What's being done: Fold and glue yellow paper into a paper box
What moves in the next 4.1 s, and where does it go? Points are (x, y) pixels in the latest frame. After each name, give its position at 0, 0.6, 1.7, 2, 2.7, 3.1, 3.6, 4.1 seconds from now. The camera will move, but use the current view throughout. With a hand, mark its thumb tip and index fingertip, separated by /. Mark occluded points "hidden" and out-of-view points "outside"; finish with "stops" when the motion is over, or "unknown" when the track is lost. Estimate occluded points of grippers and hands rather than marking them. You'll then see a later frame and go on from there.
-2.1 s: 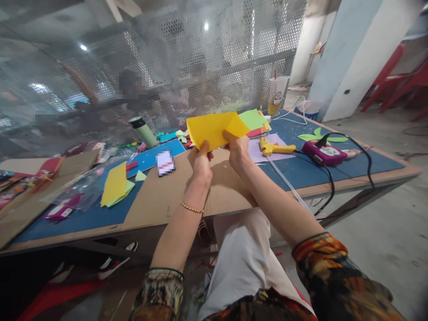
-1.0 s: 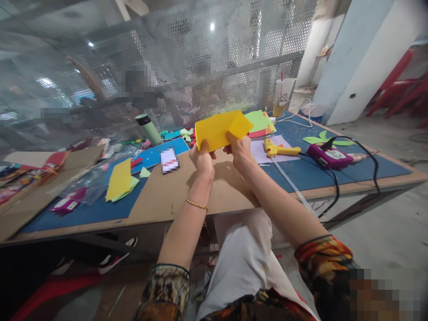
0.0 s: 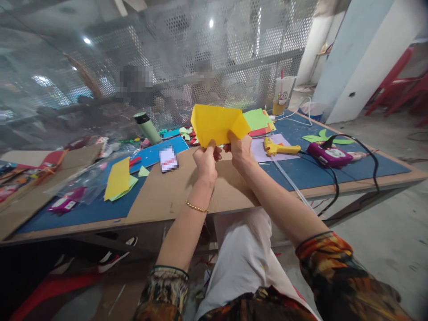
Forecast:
left hand: (217, 131)/(213, 146) (215, 131)/(211, 147) (210, 131)/(210, 144) (209, 132)/(208, 145) (209, 136)/(208, 143) (207, 137)/(207, 143) (205, 134)/(207, 145) (201, 133)/(203, 143)
right hand: (227, 129)/(228, 135) (227, 128)/(228, 135) (224, 126)/(227, 135) (222, 128)/(225, 136) (224, 131)/(227, 139) (222, 132)/(225, 139) (219, 127)/(223, 140) (210, 137)/(219, 140)

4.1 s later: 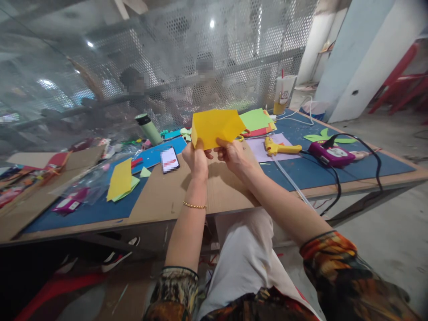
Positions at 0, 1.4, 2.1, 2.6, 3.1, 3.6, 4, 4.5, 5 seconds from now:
folded yellow paper box: (217, 128) (218, 123) (206, 125) (210, 129) (200, 118) (219, 175) (219, 179) (222, 184) (222, 182)
left hand: (202, 134)/(204, 143) (212, 139)/(213, 148) (209, 144)/(205, 147) (204, 136)/(203, 143) (198, 135)/(193, 131) (208, 169)/(212, 160) (205, 177)/(206, 170) stops
right hand: (211, 137)/(220, 141) (215, 139)/(223, 145) (216, 140)/(220, 147) (211, 142)/(217, 149) (205, 161)/(208, 159) (210, 134)/(219, 149) (222, 162)/(220, 164) (215, 167)/(216, 166) (217, 164)/(219, 162)

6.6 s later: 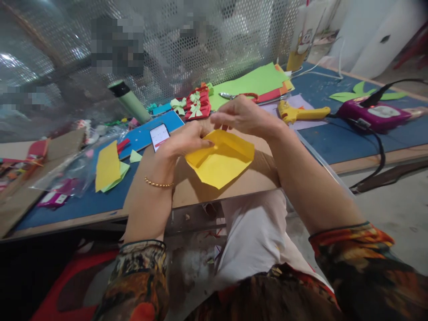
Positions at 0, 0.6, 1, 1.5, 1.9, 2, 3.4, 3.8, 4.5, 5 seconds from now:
folded yellow paper box: hidden (196, 111) (196, 104) (197, 119) (196, 121) (195, 118) (198, 116) (200, 120) (214, 164) (216, 170)
right hand: (208, 120)/(217, 128) (198, 120)/(193, 92) (196, 125)/(191, 70) (213, 111)/(187, 90) (211, 115)/(186, 95) (210, 115)/(185, 98) (202, 110)/(210, 78) (214, 98)/(219, 101) (207, 132)/(209, 134) (211, 142)/(209, 143)

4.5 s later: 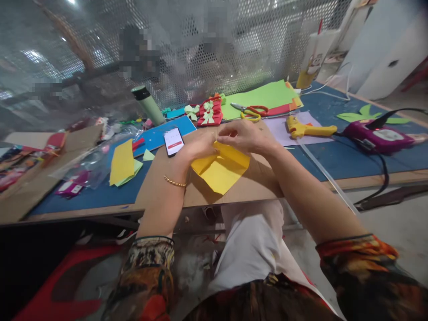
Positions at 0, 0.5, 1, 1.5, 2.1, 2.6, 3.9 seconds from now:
folded yellow paper box: (222, 169) (223, 175) (216, 175) stops
left hand: (216, 153)/(218, 150) (218, 156)/(217, 148) (208, 154)/(198, 160) (212, 153)/(203, 162) (207, 155)/(206, 161) (209, 152)/(210, 157) (204, 153)/(200, 161)
right hand: (219, 138)/(221, 141) (222, 148)/(220, 149) (221, 149)/(223, 153) (219, 151)/(218, 155) (225, 151)/(224, 158) (227, 149)/(227, 157) (229, 150)/(227, 157)

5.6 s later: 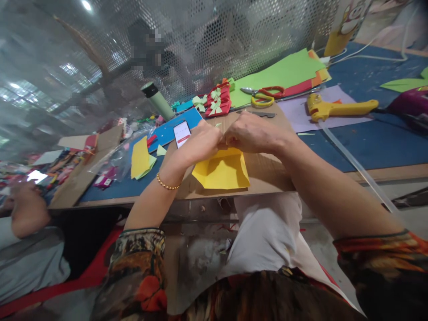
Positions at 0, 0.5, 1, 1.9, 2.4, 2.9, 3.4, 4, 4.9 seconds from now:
folded yellow paper box: (222, 169) (220, 170) (225, 171) (222, 173) (222, 172) (225, 149) (227, 153) (224, 161) (223, 165)
left hand: (222, 143)/(216, 152) (212, 149)/(206, 158) (206, 154)/(200, 158) (200, 156)/(197, 161) (223, 152)/(217, 155) (208, 147)/(212, 148) (210, 150)/(217, 142) (214, 148)/(225, 130) (227, 150)/(234, 127)

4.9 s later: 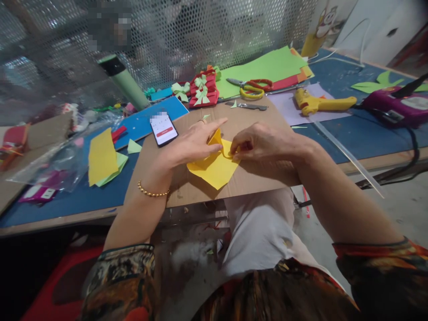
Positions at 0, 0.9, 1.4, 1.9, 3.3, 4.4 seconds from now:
folded yellow paper box: (215, 162) (213, 164) (211, 162) (226, 167) (240, 176) (240, 177)
left hand: (219, 145)/(225, 119) (233, 140)/(238, 141) (228, 151)/(229, 148) (225, 154)/(221, 151) (220, 155)/(221, 152) (219, 154)/(219, 152)
right hand: (235, 155)/(231, 157) (240, 150)/(241, 158) unknown

